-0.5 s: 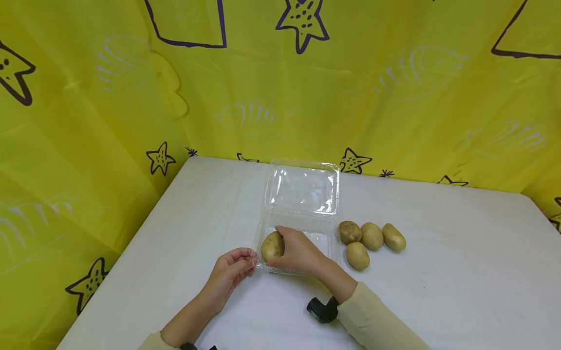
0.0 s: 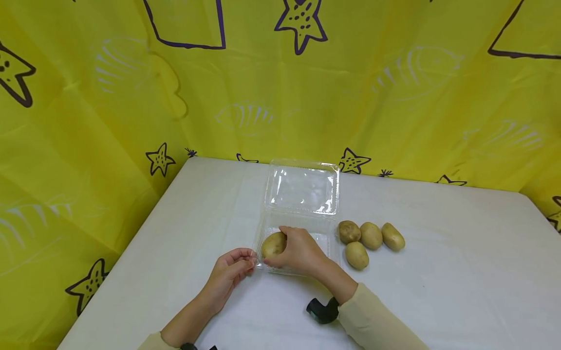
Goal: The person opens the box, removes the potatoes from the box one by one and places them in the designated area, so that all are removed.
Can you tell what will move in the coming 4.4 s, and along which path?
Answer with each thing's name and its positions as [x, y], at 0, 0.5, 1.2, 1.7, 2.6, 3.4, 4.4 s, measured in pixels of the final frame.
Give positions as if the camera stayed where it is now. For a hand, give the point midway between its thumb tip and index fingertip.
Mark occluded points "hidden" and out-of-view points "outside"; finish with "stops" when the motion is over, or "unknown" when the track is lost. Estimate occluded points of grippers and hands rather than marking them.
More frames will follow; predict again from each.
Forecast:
large yellow potato: [274, 246] [283, 244] [296, 244] [307, 246] [332, 253] [369, 266] [390, 262]
right hand: [275, 247] [285, 245] [299, 244] [310, 246] [333, 253] [371, 265] [390, 261]

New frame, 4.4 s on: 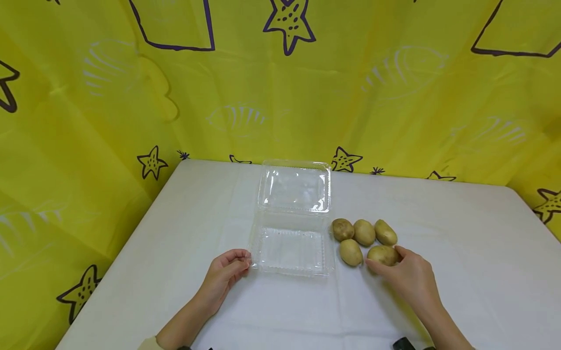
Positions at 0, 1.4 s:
right hand: [383, 257] [405, 273]

